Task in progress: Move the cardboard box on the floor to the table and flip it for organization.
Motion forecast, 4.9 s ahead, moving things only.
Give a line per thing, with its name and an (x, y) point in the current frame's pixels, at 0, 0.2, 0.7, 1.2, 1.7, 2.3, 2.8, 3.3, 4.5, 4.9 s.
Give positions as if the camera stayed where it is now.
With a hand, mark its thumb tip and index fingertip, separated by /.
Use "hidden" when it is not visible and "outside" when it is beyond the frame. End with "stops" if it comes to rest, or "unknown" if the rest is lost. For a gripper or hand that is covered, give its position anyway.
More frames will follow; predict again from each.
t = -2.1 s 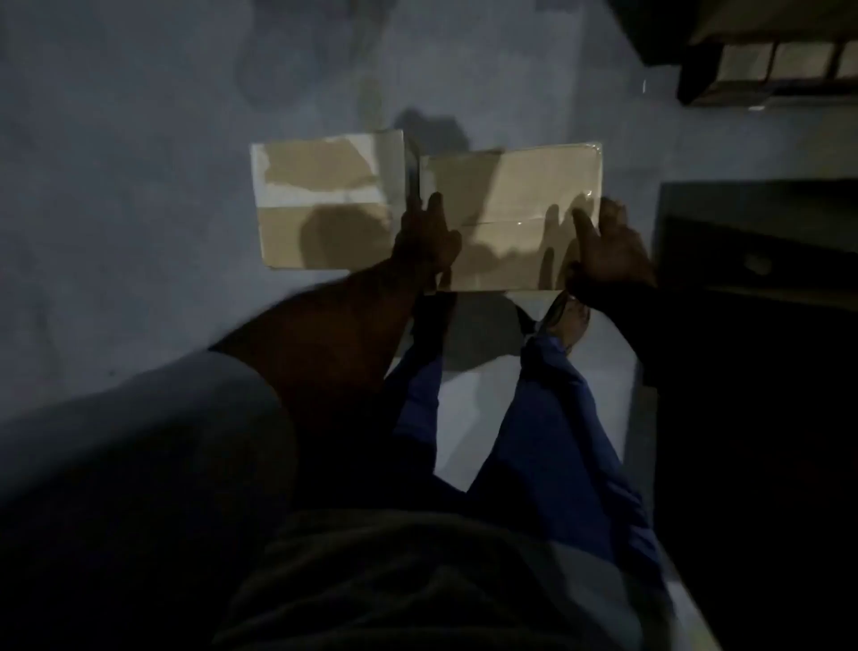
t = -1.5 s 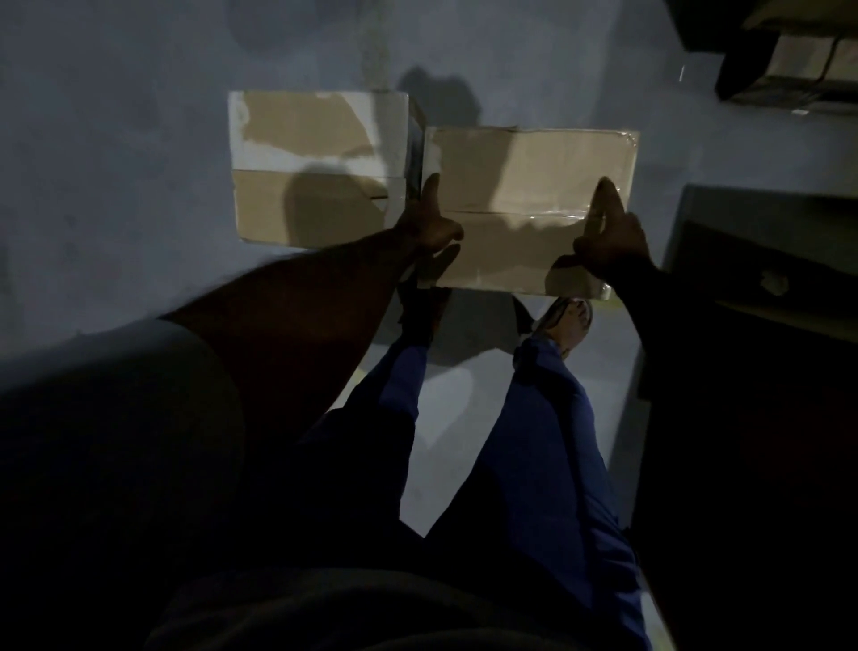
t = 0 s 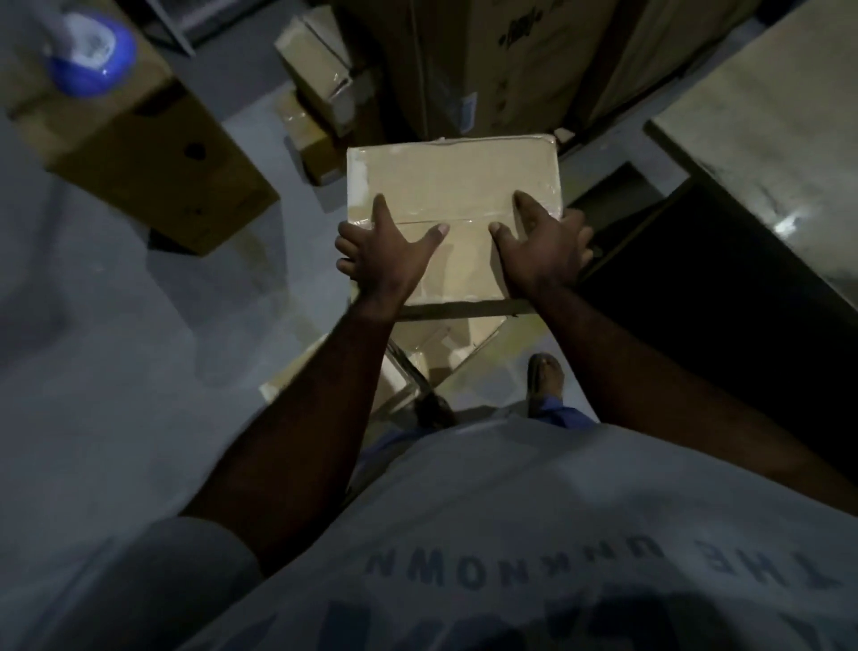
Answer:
taped brown cardboard box with barcode labels: (453, 224) (505, 211) (768, 200) outside outside outside outside outside outside outside
left hand: (444, 225)/(378, 200) (492, 222)/(426, 178) (755, 195)/(691, 131) outside outside outside outside outside outside outside
right hand: (496, 222)/(520, 195) (556, 212)/(584, 185) (847, 214)/outside outside outside outside outside outside outside outside

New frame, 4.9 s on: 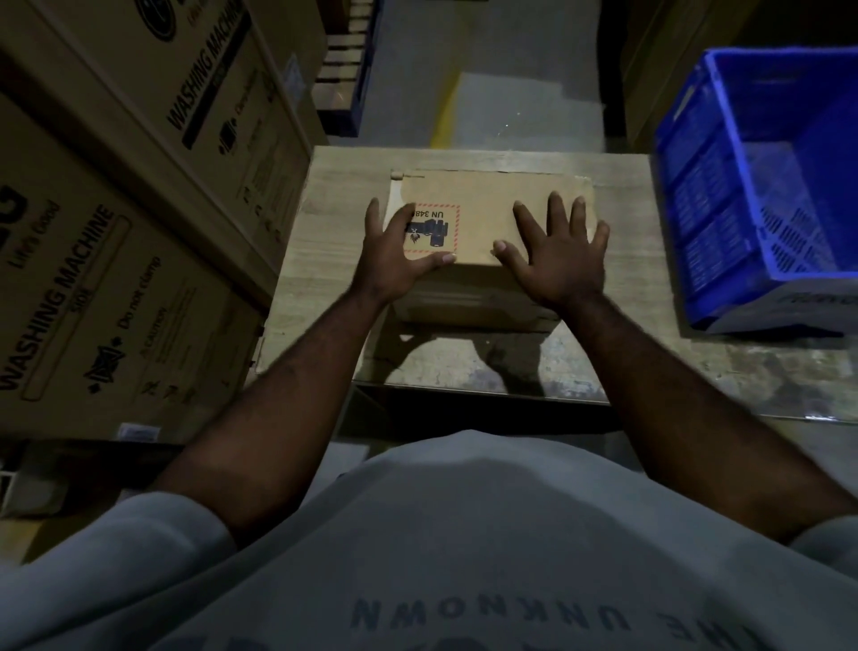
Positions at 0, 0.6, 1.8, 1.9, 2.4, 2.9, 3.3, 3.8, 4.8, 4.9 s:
taped brown cardboard box with barcode labels: (487, 246) (485, 246) (504, 263) (504, 263) (504, 264) (503, 268) (522, 250) (508, 216) (570, 227) (570, 222)
left hand: (450, 262)/(409, 212) (430, 282)/(395, 258) (452, 262)/(419, 239) (453, 263)/(418, 237) (450, 263)/(434, 264) (449, 277)/(440, 276) (465, 247)/(446, 230) (575, 245)/(548, 168) (574, 223)/(518, 169) (574, 228)/(508, 154)
right hand: (500, 241)/(524, 204) (502, 287)/(538, 217) (550, 246)/(564, 227) (531, 252)/(553, 226) (525, 258)/(541, 233) (528, 259)/(545, 238) (542, 236)/(570, 220) (565, 228)/(564, 223) (613, 179)/(633, 151) (611, 180)/(644, 137)

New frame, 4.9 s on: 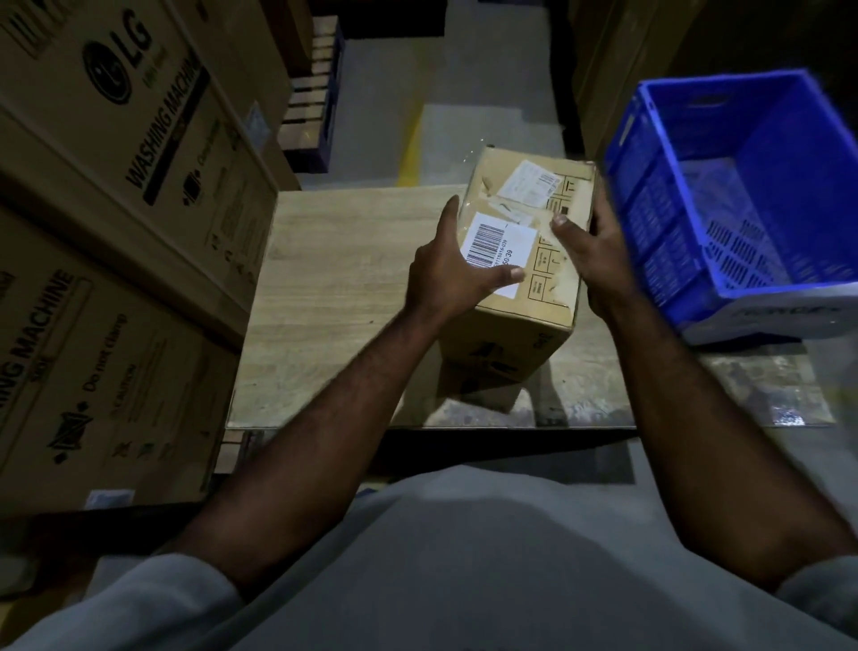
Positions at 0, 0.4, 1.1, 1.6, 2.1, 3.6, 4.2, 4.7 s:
taped brown cardboard box with barcode labels: (519, 262) (518, 225) (499, 259) (502, 262) (502, 259) (488, 228) (484, 249) (499, 271)
left hand: (521, 271)/(453, 202) (482, 277)/(449, 230) (496, 325)/(447, 278) (522, 309)/(471, 256) (520, 248)/(469, 192) (490, 241)/(449, 228) (486, 290)/(475, 268) (445, 297)/(413, 283)
right hand: (552, 220)/(580, 177) (534, 244)/(613, 158) (543, 295)/(543, 281) (535, 230)/(541, 203) (521, 186)/(548, 165) (542, 229)/(543, 246) (554, 231)/(565, 239) (588, 274)/(574, 276)

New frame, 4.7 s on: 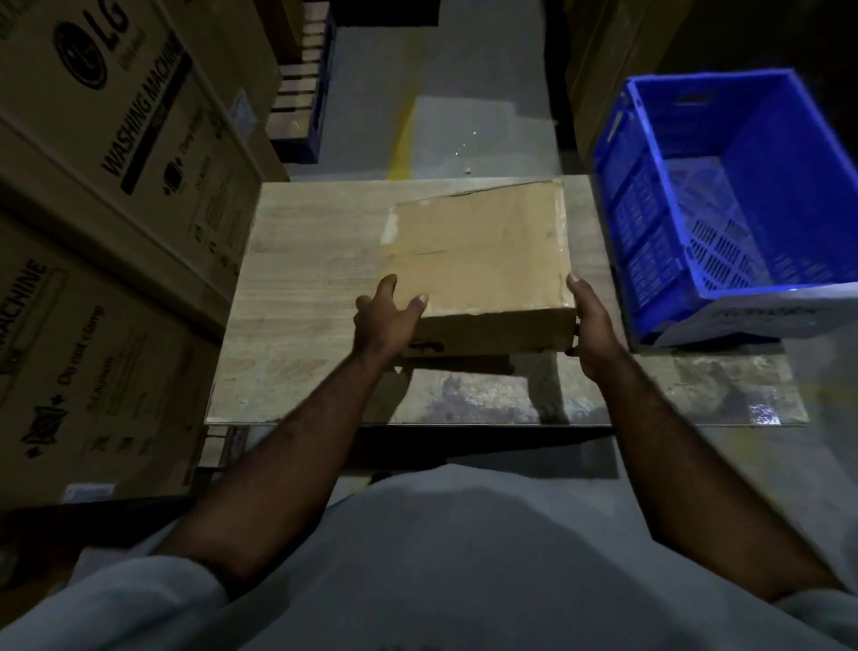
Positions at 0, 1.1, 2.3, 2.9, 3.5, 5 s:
taped brown cardboard box with barcode labels: (480, 268) (458, 286) (458, 286) (457, 285) (451, 297) (450, 299)
left hand: (426, 294)/(394, 279) (447, 340)/(413, 283) (430, 274)/(406, 235) (398, 337)/(374, 298) (355, 269)/(318, 241) (433, 305)/(390, 251)
right hand: (568, 272)/(556, 275) (473, 325)/(500, 285) (479, 261)/(505, 226) (517, 326)/(541, 296) (528, 271)/(560, 237) (471, 310)/(507, 267)

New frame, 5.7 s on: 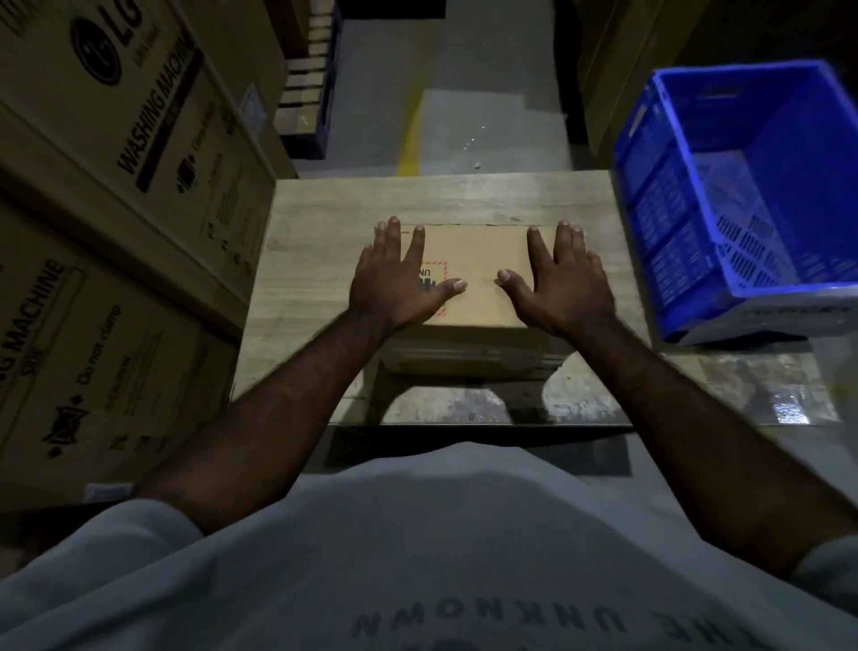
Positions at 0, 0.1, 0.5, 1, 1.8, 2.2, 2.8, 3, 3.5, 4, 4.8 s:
taped brown cardboard box with barcode labels: (479, 294) (480, 295) (475, 299) (474, 300) (415, 266) (471, 285) stops
left hand: (461, 280)/(415, 224) (460, 281)/(415, 224) (424, 274)/(390, 239) (397, 307)/(376, 298) (499, 295)/(472, 201) (509, 324)/(550, 265) (465, 330)/(427, 246) (472, 332)/(425, 247) (477, 325)/(430, 239) (463, 242)/(425, 191) (459, 244)/(422, 194)
right hand: (505, 269)/(540, 226) (504, 270)/(540, 228) (521, 269)/(539, 244) (515, 303)/(540, 275) (519, 276)/(498, 289) (557, 265)/(523, 270) (501, 318)/(527, 267) (488, 322)/(520, 266) (505, 293)/(522, 254) (487, 229)/(507, 189) (581, 256)/(566, 247)

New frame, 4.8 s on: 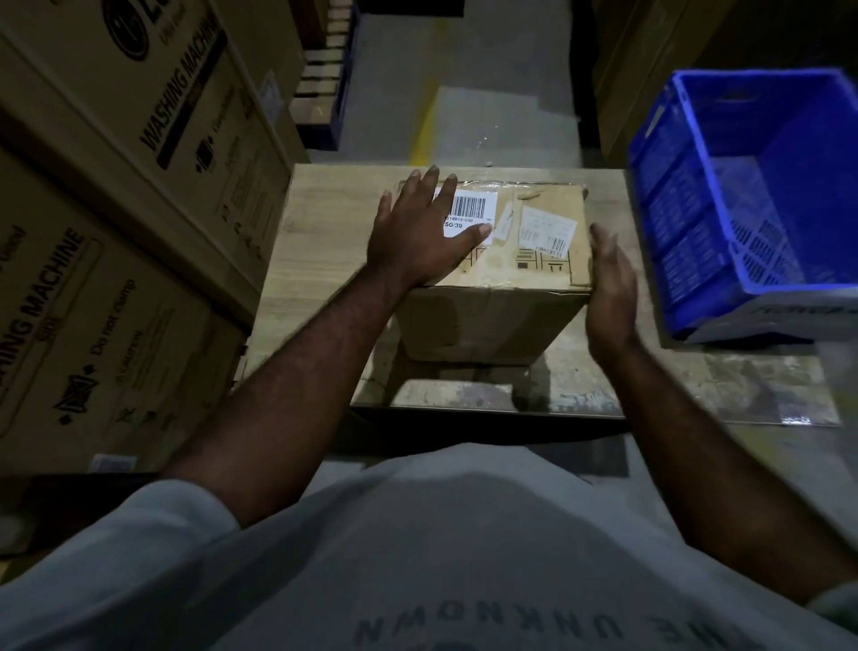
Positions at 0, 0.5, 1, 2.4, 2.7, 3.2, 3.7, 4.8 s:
taped brown cardboard box with barcode labels: (492, 268) (488, 263) (520, 305) (483, 298) (482, 299) (485, 298) (483, 301) (487, 254)
left hand: (483, 225)/(447, 176) (469, 176)/(459, 189) (386, 292)/(421, 317) (468, 328)/(433, 284) (470, 293)/(437, 242) (471, 299)/(433, 239) (473, 312)/(440, 262) (468, 340)/(439, 281)
right hand: (603, 239)/(586, 234) (554, 254)/(573, 238) (424, 235)/(450, 223) (502, 325)/(518, 297) (507, 273)/(529, 244) (504, 270)/(528, 232) (546, 298)/(581, 291) (428, 306)/(448, 251)

